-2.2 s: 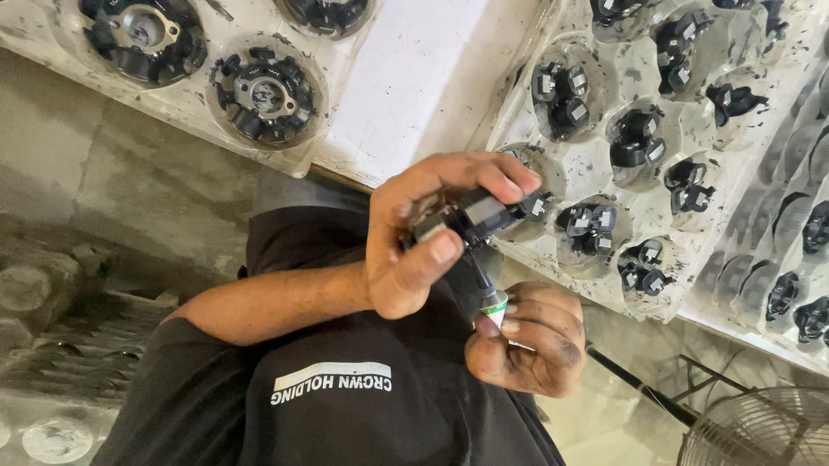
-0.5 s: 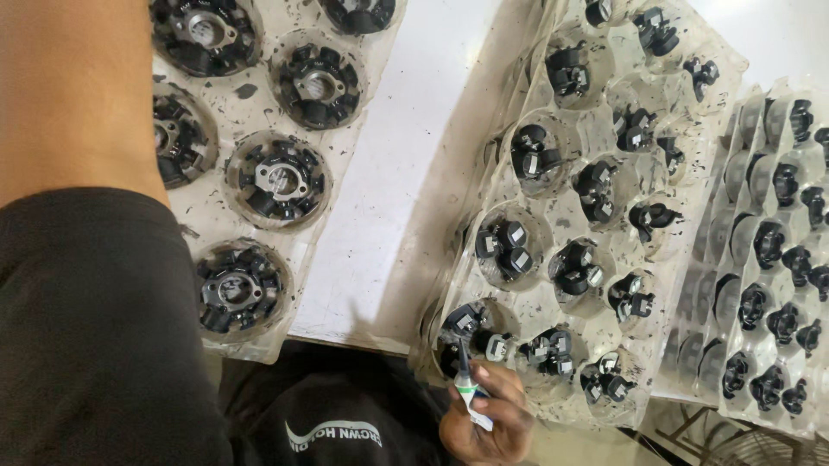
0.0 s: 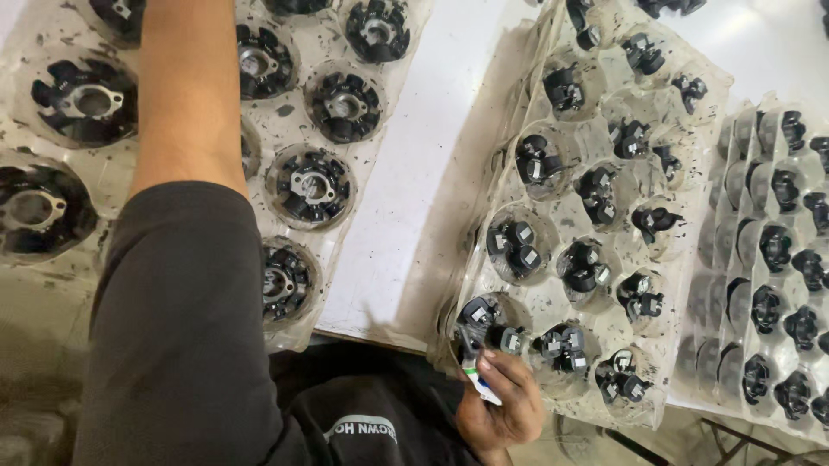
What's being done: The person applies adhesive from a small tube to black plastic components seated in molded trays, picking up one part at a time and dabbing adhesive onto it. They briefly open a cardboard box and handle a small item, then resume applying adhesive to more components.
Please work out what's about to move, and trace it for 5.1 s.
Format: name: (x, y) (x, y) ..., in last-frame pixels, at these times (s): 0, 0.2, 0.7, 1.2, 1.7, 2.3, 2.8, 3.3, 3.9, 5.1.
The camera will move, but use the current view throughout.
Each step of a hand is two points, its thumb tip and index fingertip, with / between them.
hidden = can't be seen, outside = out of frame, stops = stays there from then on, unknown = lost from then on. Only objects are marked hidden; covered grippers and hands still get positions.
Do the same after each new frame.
squeezed adhesive tube with black nozzle: (477, 377) (479, 371) (506, 376) (490, 422) (490, 426) (490, 419) (502, 452) (496, 460) (488, 462) (467, 404)
black ring-shaped stator: hidden hidden (377, 202) (425, 344) (439, 361) (430, 350) (446, 416) (446, 426) (446, 411) hidden
right hand: (466, 362)/(488, 365) (477, 366)/(491, 371) (496, 373)/(517, 388) (488, 406)/(504, 435) (490, 416)/(507, 438) (491, 411)/(510, 425) (492, 440)/(506, 428) (475, 436)/(488, 429) (478, 442)/(481, 436) (456, 385)/(471, 386)

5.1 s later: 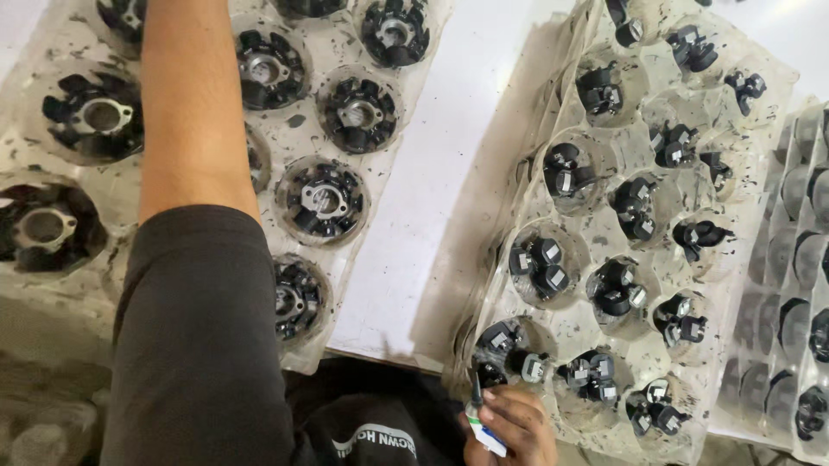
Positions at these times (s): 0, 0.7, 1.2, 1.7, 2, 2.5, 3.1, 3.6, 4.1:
squeezed adhesive tube with black nozzle: (483, 428) (499, 436) (520, 437) outside outside outside outside outside outside
black ring-shaped stator: hidden hidden (408, 232) (470, 430) (482, 450) (481, 448) (476, 415) (468, 404) (467, 400)
right hand: (471, 406)/(487, 410) (488, 419)/(507, 413) (504, 416)/(519, 416) (510, 464)/(506, 457) outside/(505, 461) outside outside (505, 465)/outside outside

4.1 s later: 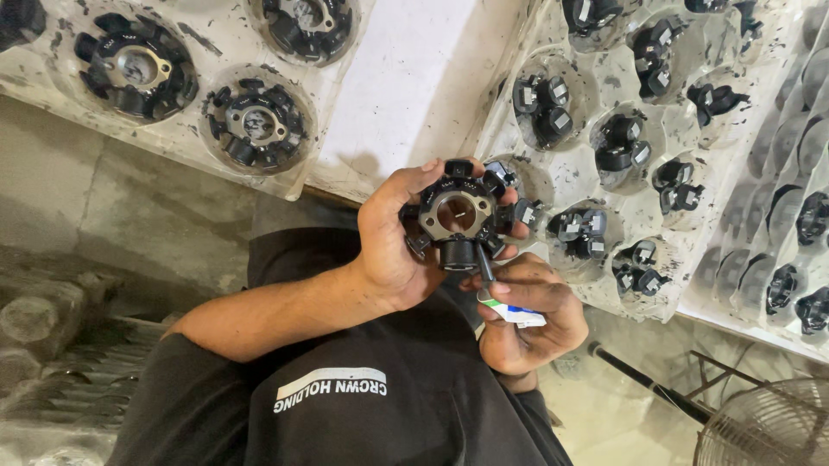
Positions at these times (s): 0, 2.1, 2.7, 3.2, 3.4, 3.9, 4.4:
squeezed adhesive tube with black nozzle: (506, 308) (553, 300) (509, 328) (518, 329) (514, 328) (513, 331) (537, 337)
black ring-shaped stator: hidden outside (478, 217) (491, 241) (491, 232) (487, 220) (476, 228)
left hand: (428, 162)/(483, 173) outside (475, 243)/(509, 201) (494, 269)/(535, 230) (495, 260)/(533, 220) (482, 233)/(514, 203) (438, 196)/(489, 183)
right hand: (489, 290)/(506, 288) (539, 292)/(543, 278) (498, 304)/(495, 296) (505, 315)/(497, 299) (502, 316)/(494, 298) (497, 318)/(492, 300) (517, 313)/(519, 306)

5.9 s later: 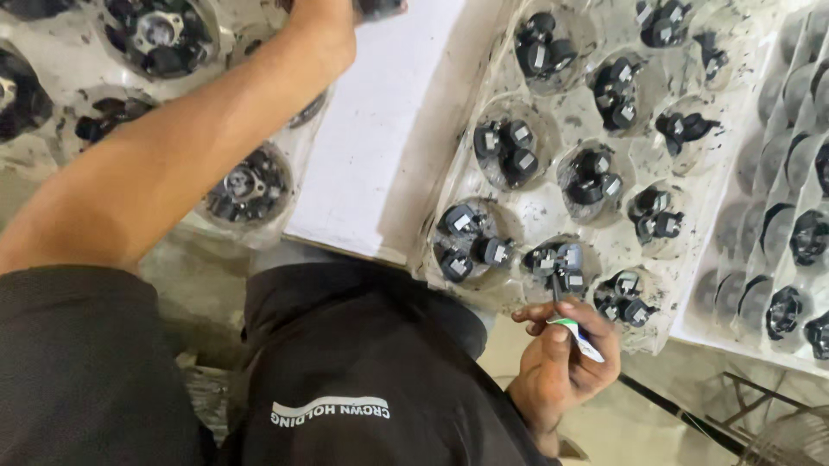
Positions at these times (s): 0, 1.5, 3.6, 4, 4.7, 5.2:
squeezed adhesive tube with black nozzle: (574, 334) hidden (781, 425) (780, 413) outside outside
clear molded tray of stators: (149, 78) (246, 39) (765, 233) outside hidden hidden

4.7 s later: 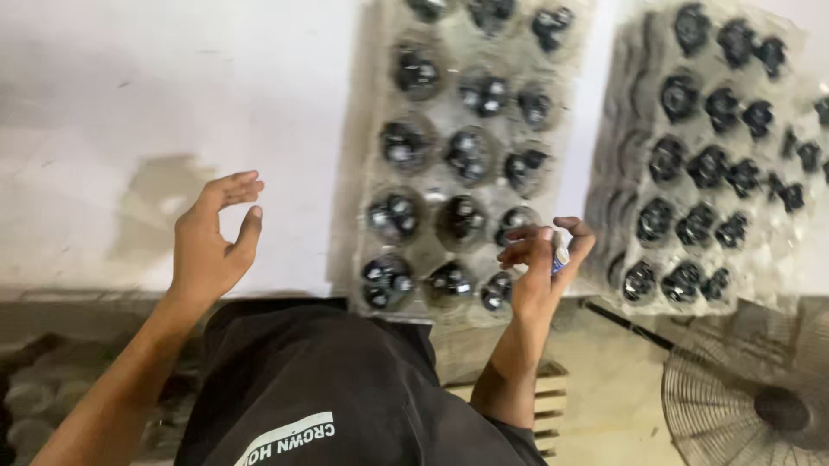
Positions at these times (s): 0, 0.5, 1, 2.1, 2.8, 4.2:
squeezed adhesive tube with black nozzle: (557, 252) (34, 253) outside outside hidden hidden
left hand: (259, 212)/(253, 179) (14, 376)/outside outside outside unknown
right hand: (548, 235)/(559, 224) (156, 208)/(174, 197) outside outside outside outside

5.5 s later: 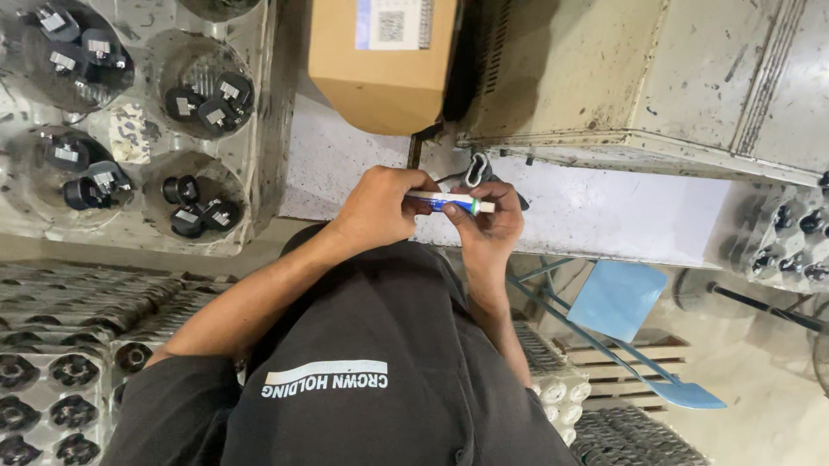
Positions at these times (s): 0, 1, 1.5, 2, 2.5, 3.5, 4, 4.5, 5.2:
brown cardboard box: (382, 58) (381, 57) (355, 49) (330, 32) (323, 27) (353, 36) (353, 36) (364, 49) (351, 33)
blue and white capped adhesive tube: (448, 202) (447, 151) hidden hidden hidden hidden hidden hidden hidden
blue and white capped adhesive tube: hidden hidden hidden hidden hidden (402, 106) (450, 174) (424, 198) (401, 196)
left hand: (420, 204)/(431, 190) (370, 94)/(296, 21) (342, 126)/(271, 65) (330, 122)/(268, 61) (323, 114)/(263, 50) (363, 131)/(381, 98) (398, 112)/(349, 25) (370, 103)/(329, 43) (365, 120)/(315, 47)
right hand: (447, 206)/(475, 192) (451, 147)/(470, 130) (358, 35)/(370, 46) (349, 59)/(351, 38) (344, 45)/(334, 16) (436, 121)/(463, 90) (455, 175)/(475, 158) (440, 184)/(463, 188) (376, 15)/(388, 21)

